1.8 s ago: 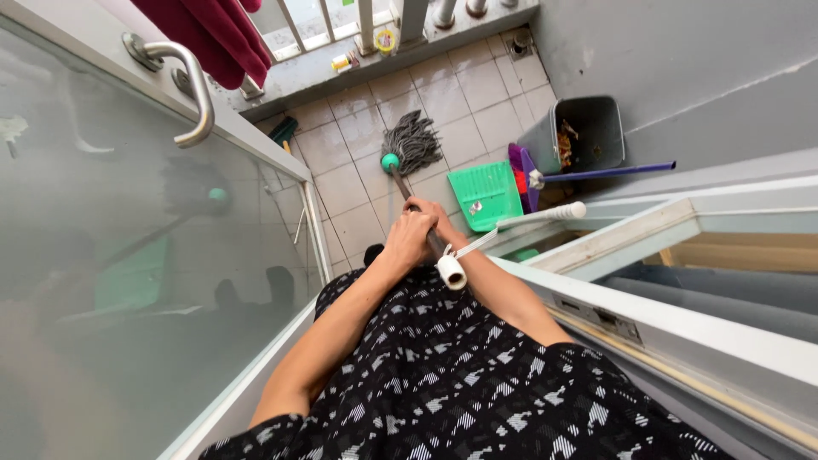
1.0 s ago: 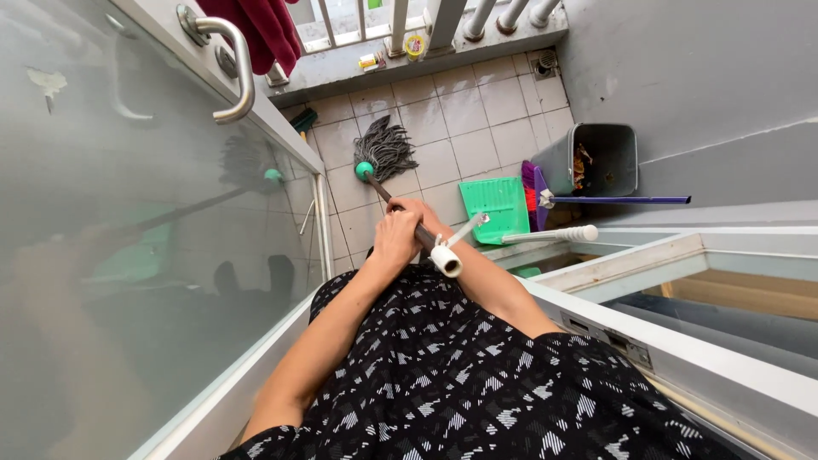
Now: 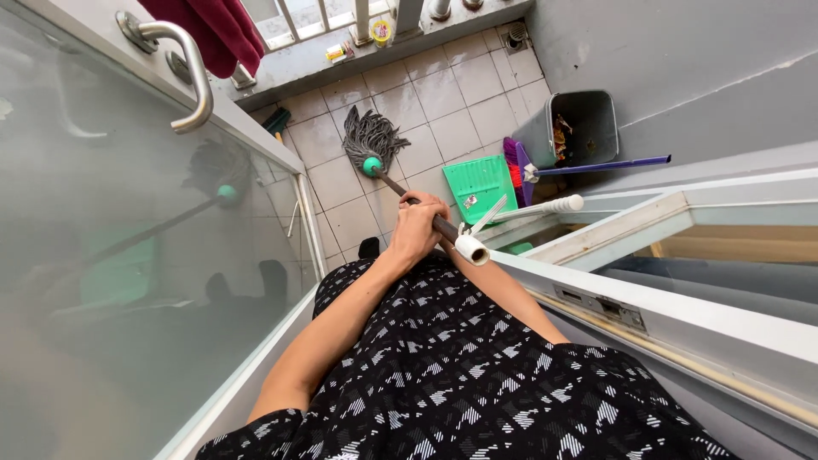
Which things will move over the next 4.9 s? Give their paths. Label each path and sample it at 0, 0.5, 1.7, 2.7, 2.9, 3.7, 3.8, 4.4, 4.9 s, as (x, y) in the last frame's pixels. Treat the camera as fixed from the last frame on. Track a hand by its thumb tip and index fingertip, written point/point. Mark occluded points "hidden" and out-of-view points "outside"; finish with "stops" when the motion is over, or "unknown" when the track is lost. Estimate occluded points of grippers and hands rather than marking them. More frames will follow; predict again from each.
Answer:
grey string mop with brown handle: (395, 187) (426, 186) (464, 179) (471, 164) (474, 163) (480, 146) (481, 143) (488, 129) (496, 121)
left hand: (436, 226)/(445, 219) (458, 230)/(465, 223) (474, 230)/(483, 224) (479, 213)/(485, 204) (478, 214)/(486, 204) (479, 198)/(488, 183) (480, 192)/(488, 181) (484, 175)/(499, 164) (509, 164)/(507, 152)
right hand: (402, 202)/(405, 203) (415, 205)/(418, 206) (453, 202)/(455, 201) (456, 189)/(457, 189) (458, 187)/(460, 188) (463, 173)/(464, 171) (464, 171)/(465, 169) (472, 158)/(470, 158) (479, 150)/(477, 150)

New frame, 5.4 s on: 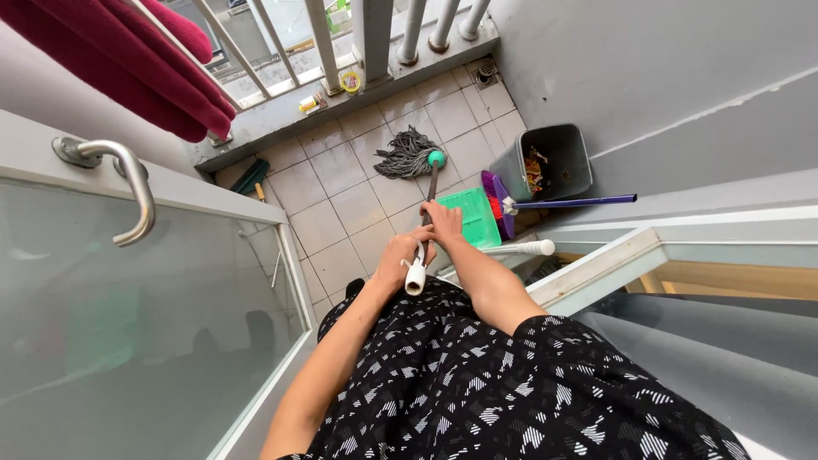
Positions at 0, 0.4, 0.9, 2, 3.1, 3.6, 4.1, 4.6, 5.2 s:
grey string mop with brown handle: (432, 189) (434, 186) (428, 191) (420, 207) (425, 212) (428, 217) (432, 219) (443, 224) (440, 225)
left hand: (425, 252)/(435, 241) (441, 250)/(447, 236) (425, 256)/(432, 248) (405, 285)/(422, 273) (407, 284)/(428, 277) (409, 286)/(432, 282) (410, 290)/(432, 286) (419, 292)/(439, 288) (413, 290)/(428, 285)
right hand: (425, 225)/(424, 213) (434, 218)/(429, 210) (434, 210)/(429, 200) (417, 225)/(417, 227) (420, 229)/(419, 232) (424, 234)/(423, 236) (425, 237)/(424, 239) (432, 242)/(431, 244) (424, 242)/(423, 242)

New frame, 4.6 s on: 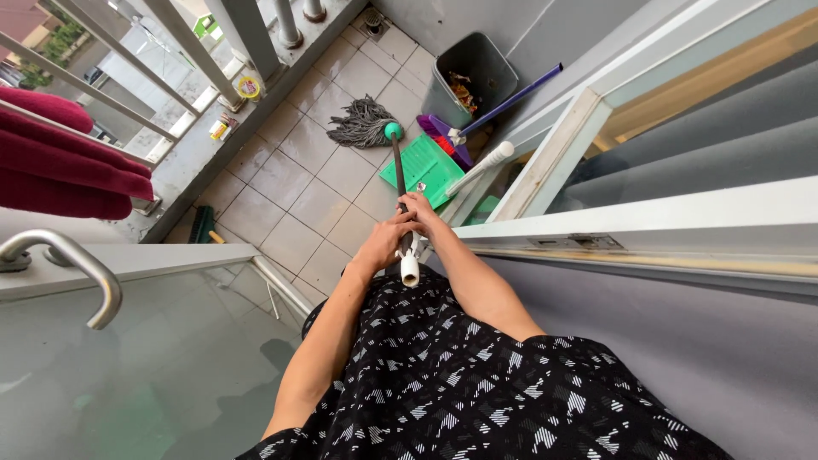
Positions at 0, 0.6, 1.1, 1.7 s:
left hand: (408, 244)/(425, 231) (402, 245)/(413, 234) (397, 248)/(410, 234) (393, 239)/(406, 222)

